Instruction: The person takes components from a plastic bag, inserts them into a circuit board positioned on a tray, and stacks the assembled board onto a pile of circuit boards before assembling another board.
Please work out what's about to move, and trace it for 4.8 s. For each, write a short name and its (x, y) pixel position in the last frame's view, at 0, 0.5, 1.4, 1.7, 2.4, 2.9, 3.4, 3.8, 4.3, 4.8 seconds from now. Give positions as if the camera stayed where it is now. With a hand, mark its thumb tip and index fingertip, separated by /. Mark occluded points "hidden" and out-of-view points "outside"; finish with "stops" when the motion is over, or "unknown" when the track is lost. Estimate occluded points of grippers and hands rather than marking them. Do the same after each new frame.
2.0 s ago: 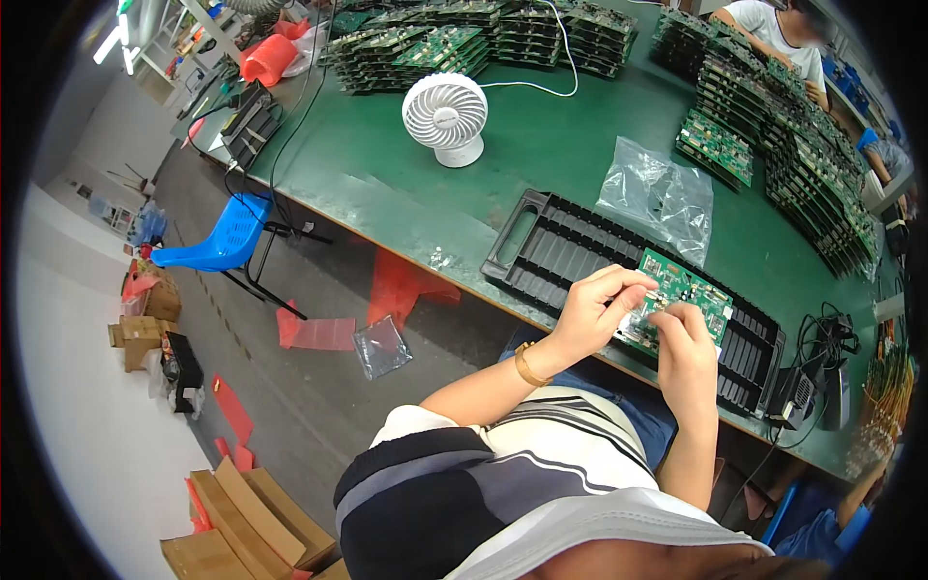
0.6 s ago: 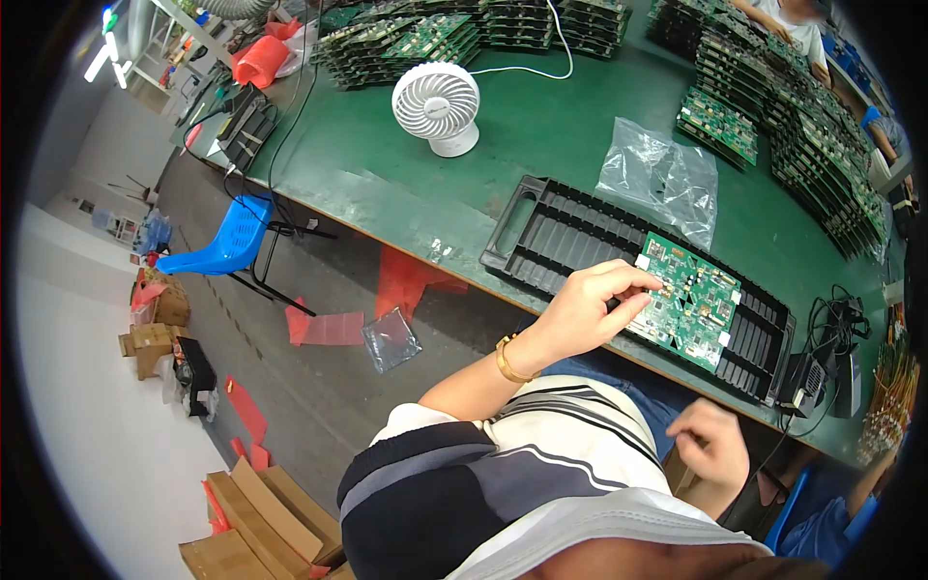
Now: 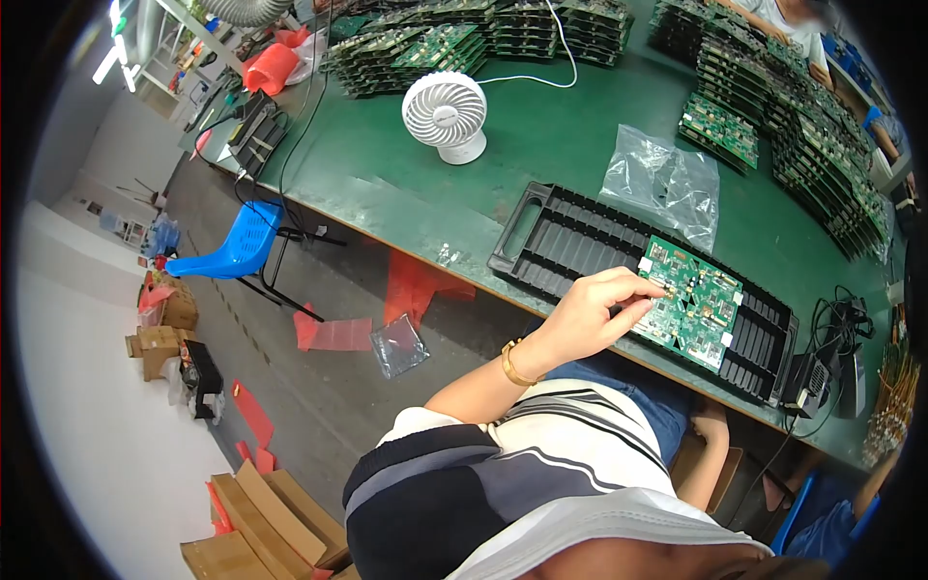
left hand: (642, 309)/(657, 297) (636, 303)/(652, 290) (644, 325)/(652, 313) (646, 327)/(652, 317) (647, 332)/(649, 322) (650, 329)/(650, 323) (649, 328)/(651, 320) (654, 332)/(655, 323) (647, 330)/(657, 317) (670, 200)/(677, 185)
right hand: (695, 417)/(699, 396) (694, 422)/(690, 399) (682, 420)/(690, 405) (682, 421)/(687, 410) (683, 422)/(687, 408) (688, 431)/(686, 405) (680, 418)/(679, 393) (676, 413)/(676, 393) (710, 350)/(718, 337) (708, 339)/(707, 326)

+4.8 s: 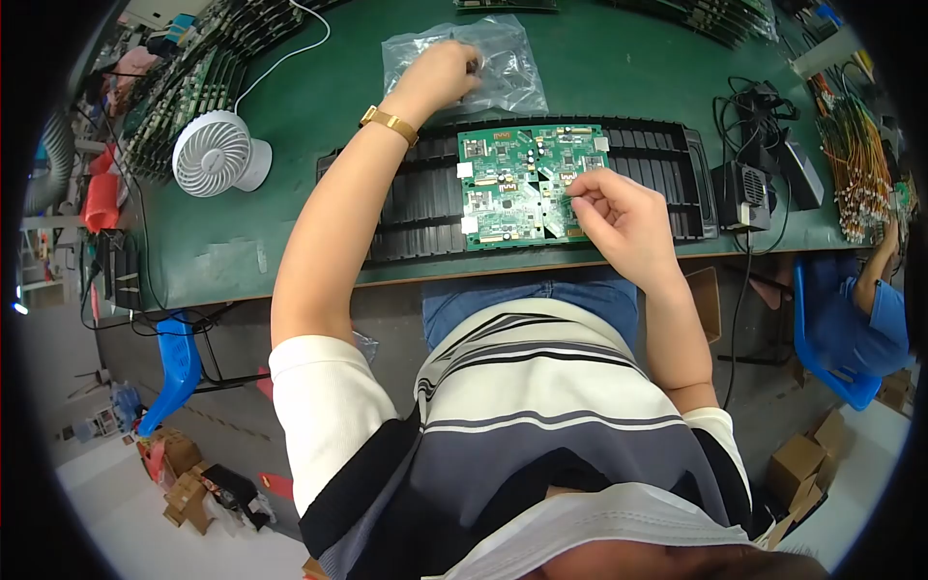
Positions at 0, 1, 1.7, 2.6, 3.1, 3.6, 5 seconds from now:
left hand: (474, 82)/(475, 62) (459, 65)/(458, 71) (503, 206)/(517, 195) (517, 212)/(521, 196) (524, 217)/(521, 209) (527, 215)/(525, 207) (469, 87)/(459, 81)
right hand: (584, 210)/(574, 196) (566, 199)/(558, 190) (565, 204)/(558, 190) (564, 175)/(558, 162) (454, 102)/(459, 108) (456, 85)/(463, 88) (577, 215)/(568, 171)

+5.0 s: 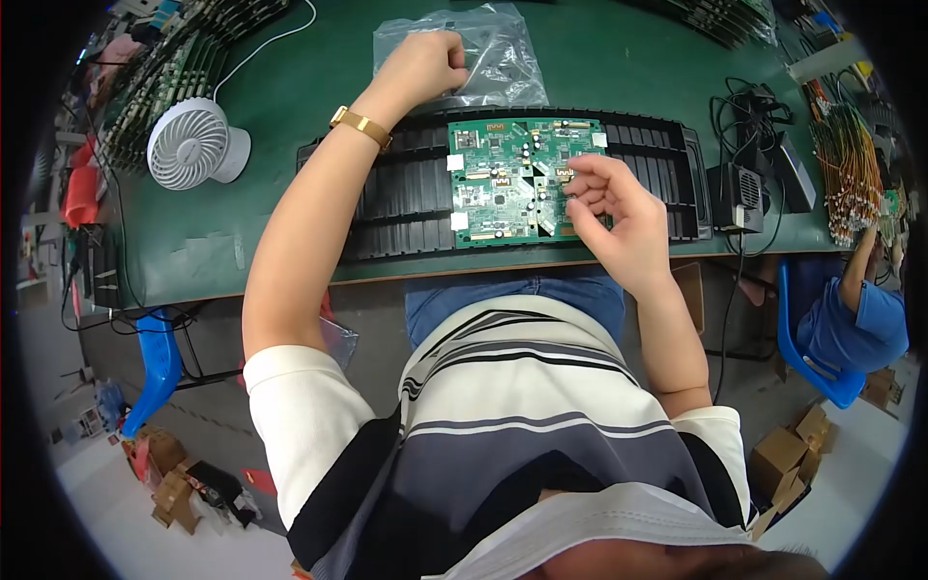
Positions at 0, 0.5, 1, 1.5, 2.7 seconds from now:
left hand: (460, 75)/(450, 68) (418, 66)/(430, 50) (506, 230)/(518, 210) (507, 223)/(517, 206) (515, 221)/(518, 206)
right hand: (573, 213)/(565, 168) (570, 209)/(563, 164) (560, 205)/(554, 173) (556, 214)/(550, 203) unknown

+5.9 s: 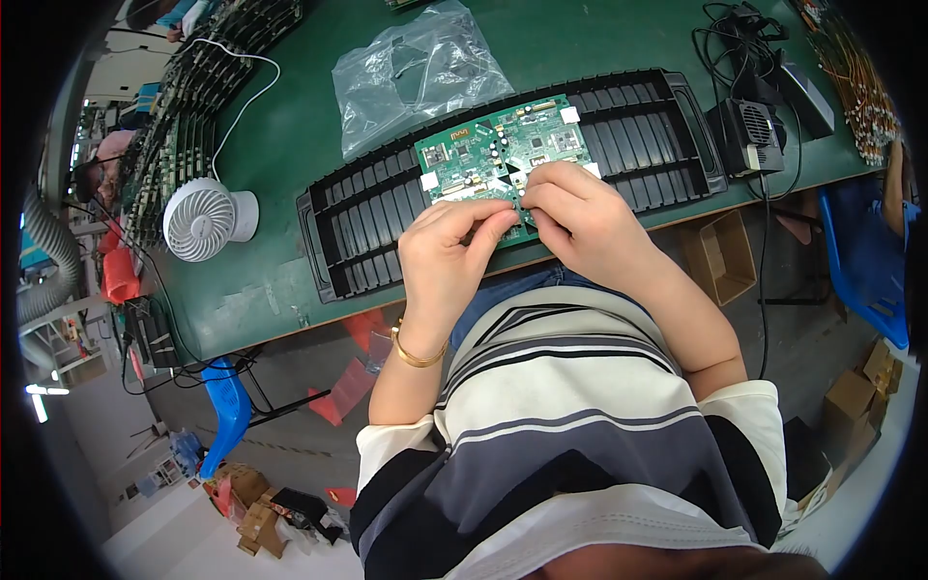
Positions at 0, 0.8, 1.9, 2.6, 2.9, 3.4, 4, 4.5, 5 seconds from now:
green circuit board: (506, 171) (506, 175) (480, 132) outside outside stops
left hand: (511, 222)/(505, 207) (432, 226)/(419, 211) (422, 199)/(397, 186) outside outside outside outside outside (427, 104)/(420, 24)
right hand: (543, 216)/(534, 207) (594, 184)/(588, 152) (583, 151)/(578, 117) outside outside outside outside outside (660, 145)/(668, 88)

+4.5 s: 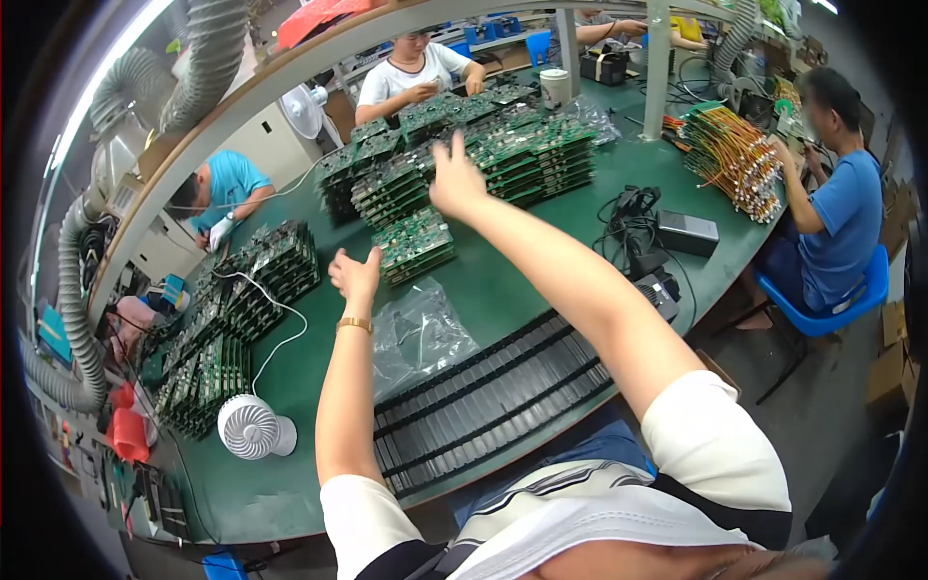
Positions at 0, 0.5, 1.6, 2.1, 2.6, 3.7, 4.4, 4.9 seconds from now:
left hand: (377, 251)/(344, 255) (426, 365)/(417, 319) (419, 404)/(402, 381) (405, 349)/(397, 336) (404, 339)/(404, 332) (517, 495)/(537, 484) (501, 434)/(492, 411) (416, 415)/(437, 379)
right hand: (442, 189)/(443, 155) (522, 371)/(520, 346) (458, 340)/(445, 340) (432, 311)/(422, 308) (436, 309)/(421, 305) (565, 443)/(552, 441) (554, 461)/(552, 456) (463, 187)/(468, 196)

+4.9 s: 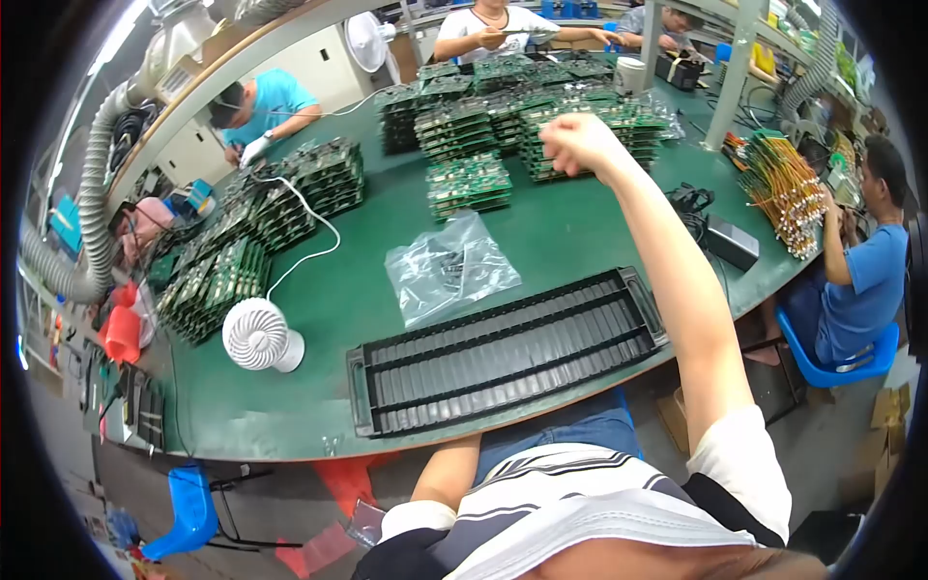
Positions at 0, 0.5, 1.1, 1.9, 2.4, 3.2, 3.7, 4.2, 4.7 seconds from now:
green circuit board: (519, 32) (519, 32) (523, 49) (511, 352) (516, 359) (514, 348) stops
left hand: (439, 352)/(467, 320) (437, 337)/(468, 312) (478, 213)/(501, 210) (490, 432)/(476, 404) (485, 398)/(465, 381) (495, 386)/(469, 359) (448, 309)/(442, 289) (447, 290)/(446, 281) (436, 288)/(436, 282)
right hand: (545, 134)/(547, 145) (552, 48)/(554, 58) (569, 54)/(570, 59) (562, 367)/(541, 355) (568, 356)/(566, 324) (561, 345)/(560, 325) (555, 339)/(554, 317) (464, 278)/(450, 268) (461, 274)/(456, 273)

